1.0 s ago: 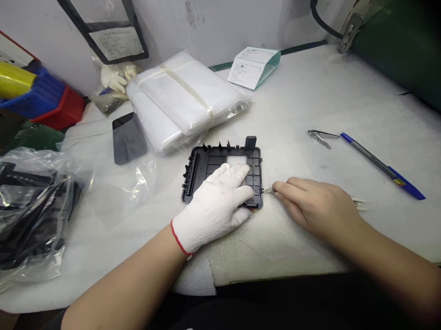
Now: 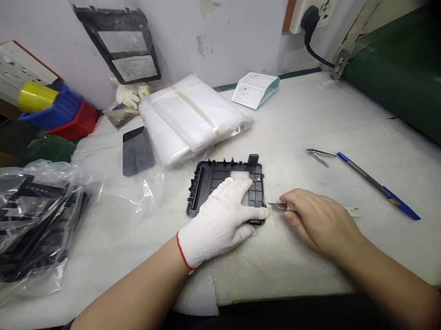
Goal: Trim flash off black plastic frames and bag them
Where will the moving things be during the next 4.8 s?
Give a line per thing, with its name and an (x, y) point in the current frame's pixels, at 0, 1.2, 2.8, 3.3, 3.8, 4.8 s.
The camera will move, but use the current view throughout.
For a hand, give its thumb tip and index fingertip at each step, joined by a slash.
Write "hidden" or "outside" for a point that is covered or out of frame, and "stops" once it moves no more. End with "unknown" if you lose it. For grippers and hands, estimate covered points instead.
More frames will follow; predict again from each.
black plastic frame: (227, 190) (228, 190) hidden (102, 323) outside (133, 242)
white-handled trimming knife: (314, 208) (313, 207) (329, 217) stops
clear plastic bag: (127, 195) (127, 195) (127, 195) (127, 195) (137, 210) (176, 220)

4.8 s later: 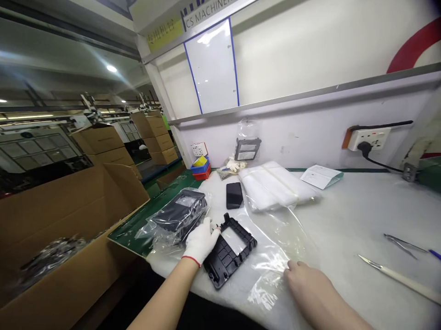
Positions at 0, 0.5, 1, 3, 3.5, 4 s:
black plastic frame: (229, 249) (217, 247) hidden hidden hidden (295, 264)
clear plastic bag: (262, 245) (279, 257) (290, 259) hidden hidden (304, 264)
left hand: (218, 229)/(213, 229) (211, 218)/(212, 215) unknown

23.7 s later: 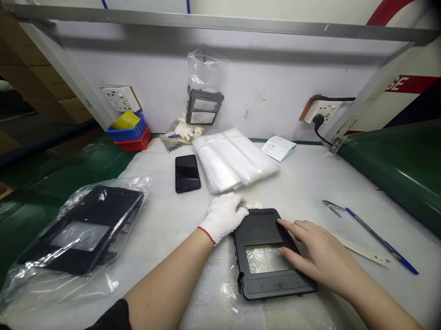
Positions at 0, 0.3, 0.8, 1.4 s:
right hand: (284, 245)/(278, 224) (290, 248)/(281, 235) (299, 298)/(284, 295) (317, 288)/(304, 269)

